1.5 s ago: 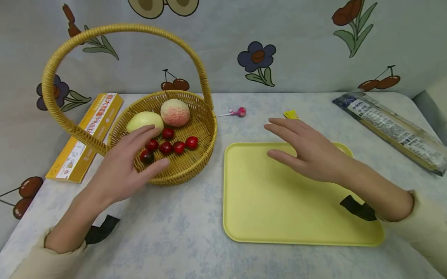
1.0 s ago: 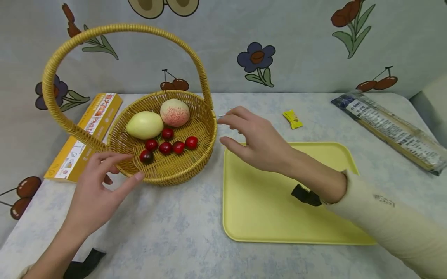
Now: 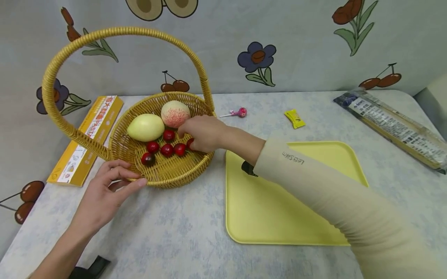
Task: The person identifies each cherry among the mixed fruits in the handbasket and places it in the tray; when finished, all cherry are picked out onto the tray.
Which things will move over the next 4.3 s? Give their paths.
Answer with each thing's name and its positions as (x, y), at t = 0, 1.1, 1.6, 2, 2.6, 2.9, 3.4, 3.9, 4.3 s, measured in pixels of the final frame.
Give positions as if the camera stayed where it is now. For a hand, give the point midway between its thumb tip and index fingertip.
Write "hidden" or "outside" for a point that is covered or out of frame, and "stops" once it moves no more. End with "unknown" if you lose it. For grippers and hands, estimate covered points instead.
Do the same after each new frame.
red cherry: (191, 144) (187, 138) (189, 133) (204, 125) (261, 153) (267, 163) (269, 166) (274, 167) (274, 167)
right hand: (187, 141) (181, 142) (181, 140) (202, 128) (259, 155) (266, 165) (268, 170) (254, 157) (208, 149)

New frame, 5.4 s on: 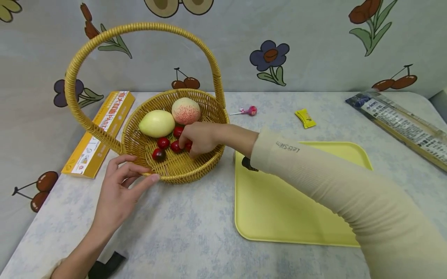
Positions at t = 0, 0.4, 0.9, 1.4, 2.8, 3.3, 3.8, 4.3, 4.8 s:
red cherry: (189, 146) (188, 146) (196, 145) (235, 139) (305, 165) (301, 160) stops
right hand: (187, 152) (184, 154) (192, 152) (232, 144) (305, 167) (290, 154) (219, 143) (180, 148) (174, 154)

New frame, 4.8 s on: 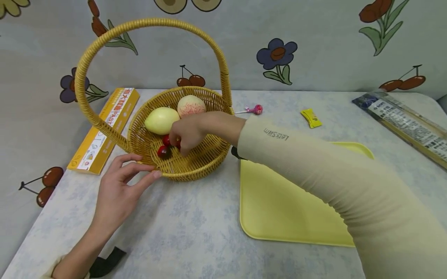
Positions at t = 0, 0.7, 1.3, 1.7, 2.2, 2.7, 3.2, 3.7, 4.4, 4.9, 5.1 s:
red cherry: (178, 143) (178, 144) (179, 144) (183, 144) (207, 148) (268, 154) (322, 159) (335, 162) (330, 156) (329, 161) (332, 162)
right hand: (180, 152) (181, 157) (178, 158) (179, 158) (207, 162) (264, 159) (318, 162) (332, 166) (329, 159) (326, 160) (328, 152)

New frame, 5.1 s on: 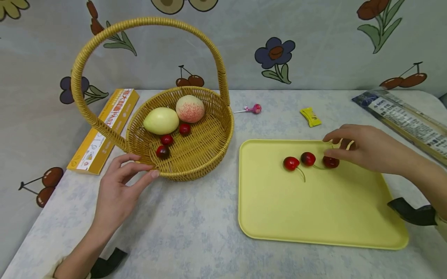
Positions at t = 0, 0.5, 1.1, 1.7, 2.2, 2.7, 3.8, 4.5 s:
red cherry: (185, 129) (185, 129) (185, 129) (186, 132) (189, 137) (189, 137) (282, 151) (277, 162)
right hand: (327, 151) (270, 127) (185, 133) (183, 141) (190, 148) (186, 144) (282, 157) (277, 166)

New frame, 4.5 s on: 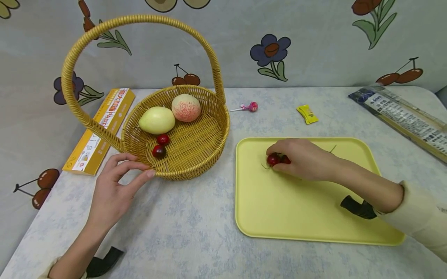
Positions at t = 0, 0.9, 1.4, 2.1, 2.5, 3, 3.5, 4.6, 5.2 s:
dark red cherry: (159, 152) (159, 152) (159, 152) (159, 152) (161, 155) (160, 158) (166, 156) (232, 153) (282, 167)
right hand: (274, 164) (272, 158) (232, 150) (164, 159) (157, 162) (161, 165) (167, 162) (231, 161) (280, 173)

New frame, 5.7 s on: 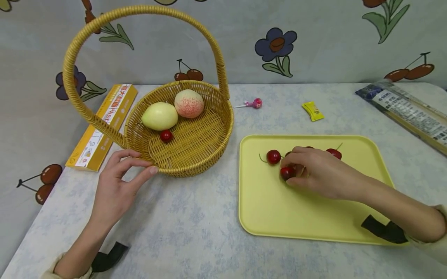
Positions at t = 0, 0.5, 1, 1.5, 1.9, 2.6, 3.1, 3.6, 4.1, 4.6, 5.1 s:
red cherry: (166, 136) (166, 136) (166, 136) (166, 136) (166, 136) (165, 141) (172, 142) (183, 137) (240, 145) (297, 159) (313, 169)
right hand: (286, 178) (285, 178) (281, 172) (237, 146) (177, 139) (162, 150) (175, 149) (178, 143) (234, 150) (293, 164) (312, 175)

